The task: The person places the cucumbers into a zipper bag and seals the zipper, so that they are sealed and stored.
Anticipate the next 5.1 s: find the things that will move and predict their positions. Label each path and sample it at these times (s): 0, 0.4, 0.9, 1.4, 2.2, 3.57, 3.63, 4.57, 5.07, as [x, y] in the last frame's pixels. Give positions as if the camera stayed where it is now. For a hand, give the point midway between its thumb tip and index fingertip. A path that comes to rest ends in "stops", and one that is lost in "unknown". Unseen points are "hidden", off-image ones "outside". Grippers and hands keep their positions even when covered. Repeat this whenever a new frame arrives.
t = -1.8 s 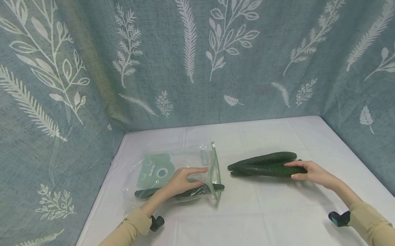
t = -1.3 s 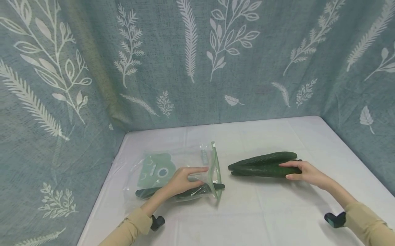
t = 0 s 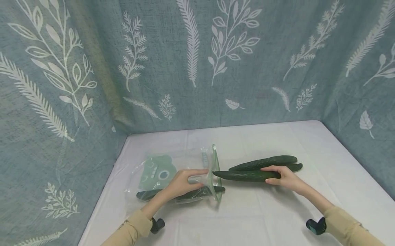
dark green cucumber: [248, 176] [240, 178] [231, 179] [224, 177] [211, 179] [193, 178] [191, 178] [188, 180] [186, 181]
right hand: [253, 173] [246, 174] [237, 175] [232, 173] [219, 175] [201, 175] [200, 175] unknown

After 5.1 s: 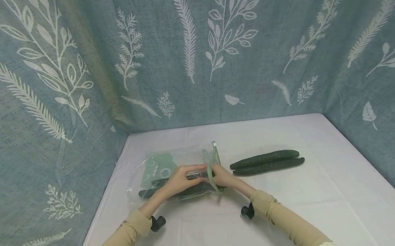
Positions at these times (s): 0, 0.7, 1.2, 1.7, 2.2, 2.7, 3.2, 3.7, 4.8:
right hand: [194, 175] [199, 171] [207, 169] [220, 166] [229, 166] [241, 162] [255, 159] [268, 158] [273, 164]

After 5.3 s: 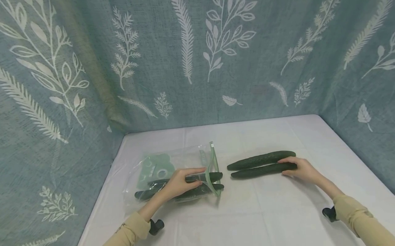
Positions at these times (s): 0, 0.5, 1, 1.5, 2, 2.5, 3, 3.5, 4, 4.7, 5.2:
dark green cucumber: [266, 170] [266, 170] [265, 170] [265, 170] [265, 168] [259, 166] [250, 166] [241, 167] [230, 168] [214, 170] [203, 173]
right hand: [270, 166] [270, 165] [269, 165] [271, 164] [271, 163] [266, 162] [256, 162] [248, 162] [238, 164] [222, 165] [212, 166]

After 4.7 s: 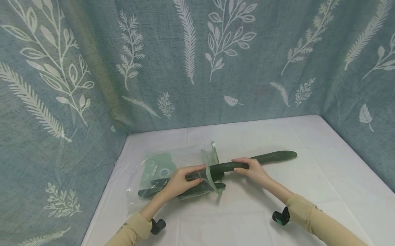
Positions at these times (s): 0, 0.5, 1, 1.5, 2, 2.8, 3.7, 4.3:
dark green cucumber: [217, 169] [206, 171] [197, 171] [191, 171] [186, 171] stops
right hand: [224, 164] [214, 165] [207, 165] [201, 165] [197, 165] [193, 165] [193, 167] [197, 166]

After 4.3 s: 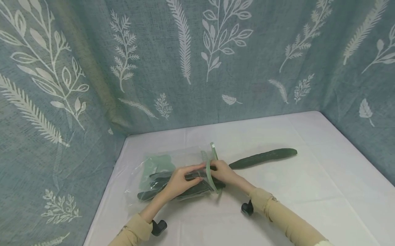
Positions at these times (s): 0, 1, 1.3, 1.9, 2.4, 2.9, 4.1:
right hand: [196, 167] [211, 161] [219, 158] [238, 153] [256, 150] [264, 151] [264, 154]

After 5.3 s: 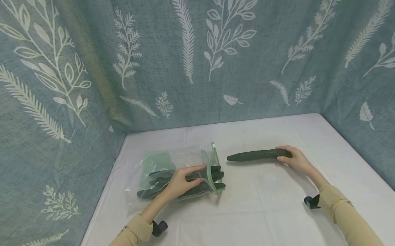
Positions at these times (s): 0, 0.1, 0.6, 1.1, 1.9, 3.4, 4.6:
dark green cucumber: [262, 154] [261, 153] [258, 153] [253, 156] [238, 159] [206, 165] [195, 165]
right hand: [266, 152] [266, 151] [264, 151] [258, 153] [245, 156] [216, 161] [206, 161]

